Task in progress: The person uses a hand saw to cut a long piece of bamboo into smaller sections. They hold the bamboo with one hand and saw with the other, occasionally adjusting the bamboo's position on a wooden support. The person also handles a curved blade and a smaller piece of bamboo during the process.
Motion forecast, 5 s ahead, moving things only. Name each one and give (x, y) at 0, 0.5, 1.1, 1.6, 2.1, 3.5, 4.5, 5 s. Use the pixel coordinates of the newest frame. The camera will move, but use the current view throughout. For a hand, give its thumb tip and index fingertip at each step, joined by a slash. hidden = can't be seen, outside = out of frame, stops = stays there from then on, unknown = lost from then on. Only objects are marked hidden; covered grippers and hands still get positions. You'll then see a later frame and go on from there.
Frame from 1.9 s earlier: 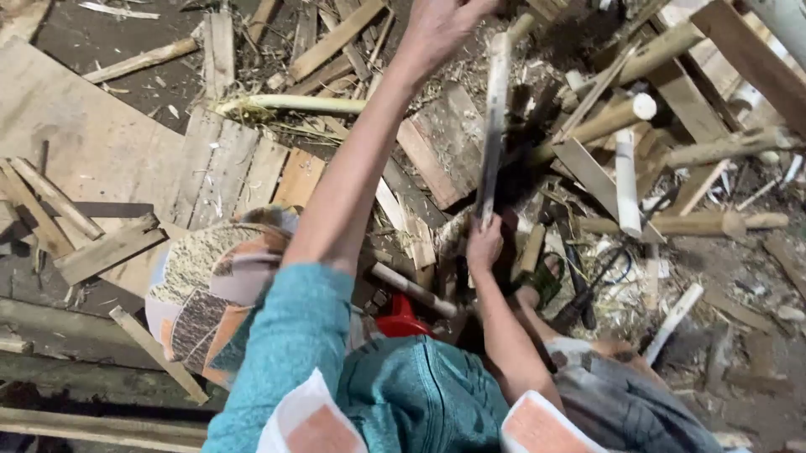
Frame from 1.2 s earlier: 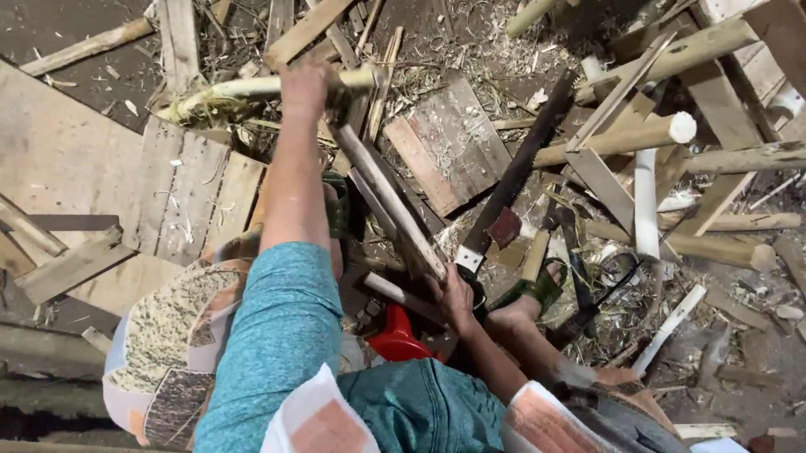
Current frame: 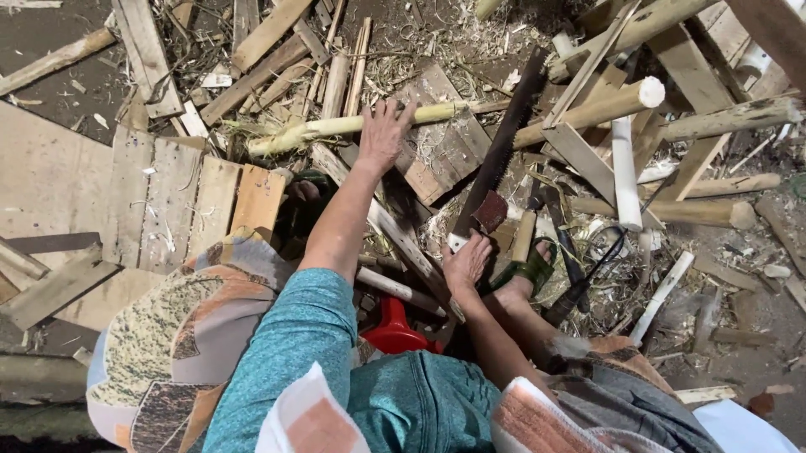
long pale green bamboo stalk: (359, 123) (353, 134) (346, 136) (341, 122) (344, 105) (355, 122) (338, 107) (340, 109)
hand saw with white collar: (491, 170) (490, 173) (500, 187) (465, 155) (459, 141) (456, 157) (452, 148) (462, 150)
left hand: (406, 124)/(412, 104) (402, 125)/(408, 120) (403, 132)/(402, 112) (389, 109)/(397, 101) (400, 93)/(399, 89) (398, 108)/(398, 105) (406, 91)/(393, 98) (405, 94)/(393, 98)
right hand: (444, 247)/(471, 229) (445, 253)/(473, 229) (471, 256)/(487, 241) (461, 235)/(473, 219) (462, 218)/(470, 205) (458, 235)/(466, 229) (460, 223)/(466, 215) (468, 222)/(472, 214)

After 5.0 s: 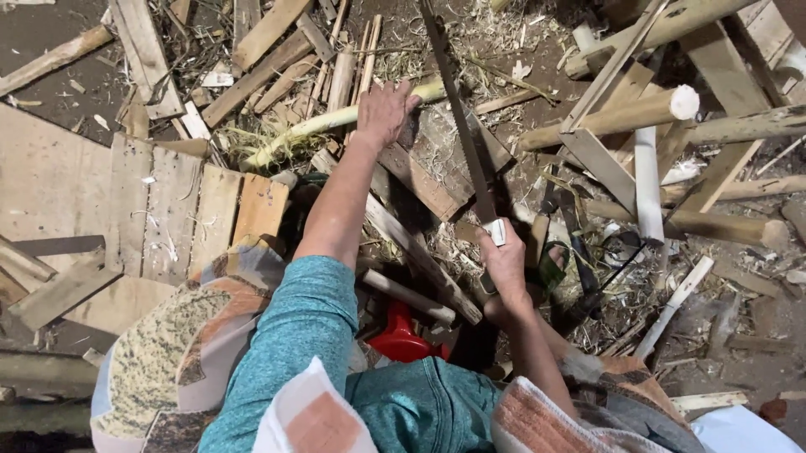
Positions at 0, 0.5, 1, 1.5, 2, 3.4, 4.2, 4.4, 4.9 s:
long pale green bamboo stalk: (346, 116) (353, 118) (350, 120) (355, 126) (352, 133) (349, 134) (343, 123) stops
hand saw with white collar: (474, 157) (473, 162) (475, 157) (479, 166) (482, 166) (466, 130) (467, 137) stops
left hand: (414, 94)/(401, 98) (424, 109)/(420, 96) (413, 108)/(420, 100) (405, 115)/(437, 81) (421, 115)/(426, 107) (413, 90)/(406, 95) (415, 82)/(405, 91) (410, 86)/(409, 86) (408, 79)/(407, 91)
right hand: (478, 232)/(482, 224) (475, 238)/(483, 234) (483, 236)/(488, 232) (487, 245)/(492, 241) (491, 247)/(494, 248) (478, 202)/(484, 195) (473, 214)/(482, 205) (465, 216)/(471, 208) (466, 212)/(472, 207)

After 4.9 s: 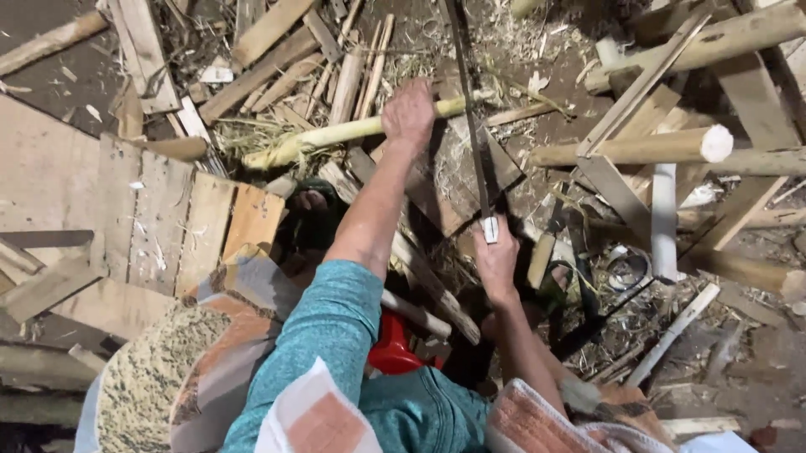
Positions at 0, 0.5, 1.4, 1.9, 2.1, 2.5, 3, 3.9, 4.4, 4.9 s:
long pale green bamboo stalk: (358, 128) (358, 128) (355, 128) (361, 129) (347, 118) (348, 116) (358, 128) (353, 125) stops
hand saw with white collar: (476, 151) (475, 149) (468, 165) (471, 159) (467, 164) (470, 160) (473, 156) (475, 144) (471, 154) (477, 163)
left hand: (424, 85)/(422, 97) (428, 84)/(419, 103) (427, 93)/(424, 99) (431, 87)/(426, 97) (430, 90)/(422, 97) (429, 86)/(426, 94) (447, 104)/(431, 99) (442, 106)/(442, 101) (434, 108)/(429, 105) (432, 109)/(429, 101)
right hand: (476, 229)/(482, 224) (472, 220)/(481, 213) (463, 238)/(473, 236) (466, 235)/(476, 232) (460, 245)/(466, 242) (461, 243)/(473, 236) (467, 239)/(475, 236) (469, 224)/(476, 226) (470, 234)/(479, 232) (475, 240)/(483, 242)

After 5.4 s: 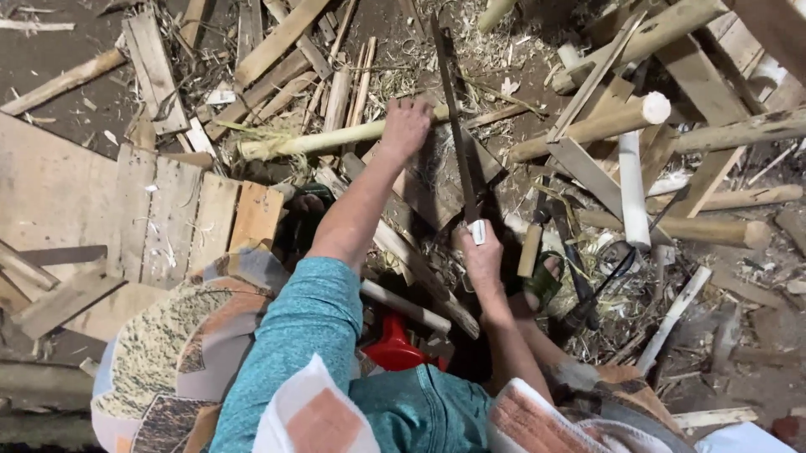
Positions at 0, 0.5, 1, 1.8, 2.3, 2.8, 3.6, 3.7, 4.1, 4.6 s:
left hand: (421, 121)/(423, 113) (394, 123)/(378, 118) (397, 103)/(387, 116) (389, 95)/(382, 125) (388, 96)/(381, 126) (405, 117)/(391, 119) (396, 88)/(392, 117) (398, 87)/(393, 117) (402, 88)/(394, 112) (402, 125)/(400, 121)
right hand: (456, 231)/(463, 231) (457, 231)/(465, 232) (456, 234)/(466, 228) (463, 240)/(464, 231) (469, 236)/(466, 232) (457, 233)/(465, 223) (459, 230)/(468, 226) (461, 226)/(470, 216) (466, 228)/(461, 225) (467, 223)/(473, 217)

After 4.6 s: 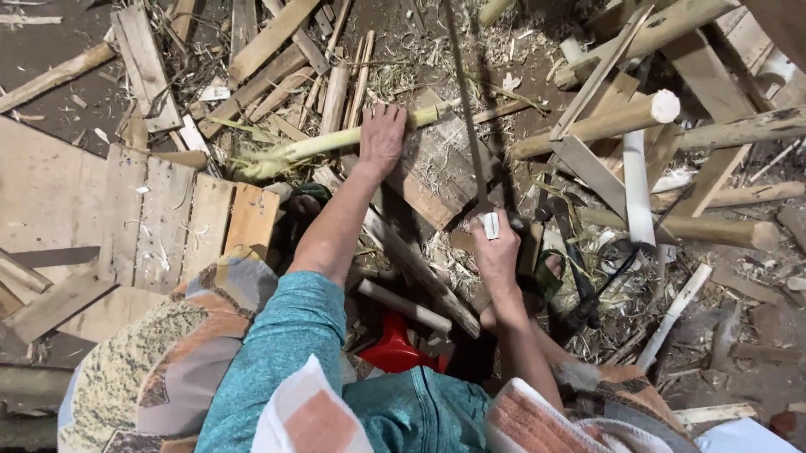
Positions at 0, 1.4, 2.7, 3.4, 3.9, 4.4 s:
hand saw with white collar: (475, 145) (451, 157) (451, 157) (478, 140) (462, 161) (470, 156)
right hand: (469, 223)/(476, 217) (466, 230)/(469, 230) (461, 229)/(466, 233) (481, 218)/(484, 220) (468, 235)/(475, 231) (475, 224)/(474, 231)

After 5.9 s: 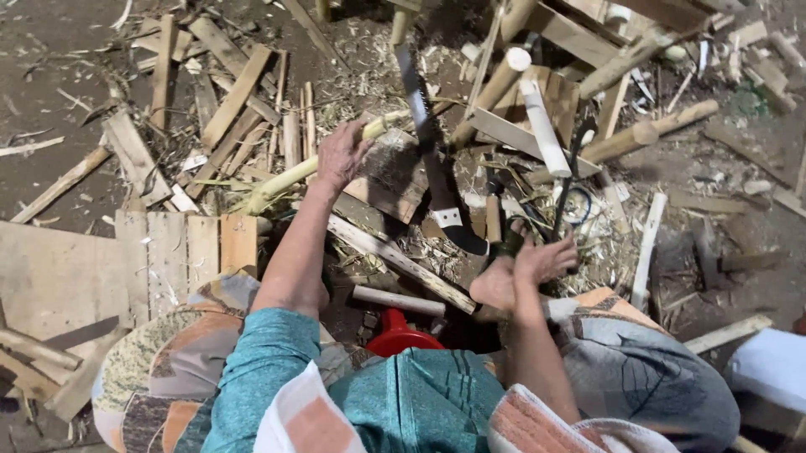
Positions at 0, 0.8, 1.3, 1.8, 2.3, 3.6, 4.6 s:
long pale green bamboo stalk: (317, 161) (255, 130) (237, 140) (269, 163) (275, 156) (285, 166) (306, 178)
dark curved blade: (564, 195) (510, 41) (339, 41) (355, 115) (351, 97) (362, 127) (425, 142)
left hand: (373, 141)/(366, 125) (346, 95)/(343, 81) (318, 111)/(315, 105) (337, 141)/(332, 124) (333, 127)/(328, 120) (330, 154)/(321, 138) (353, 178)/(342, 158)
right hand: (529, 236)/(568, 230) (532, 113)/(548, 108) (375, 131)/(385, 119) (383, 175)/(394, 178) (378, 165)/(387, 170) (392, 190)/(396, 173) (421, 218)/(450, 185)

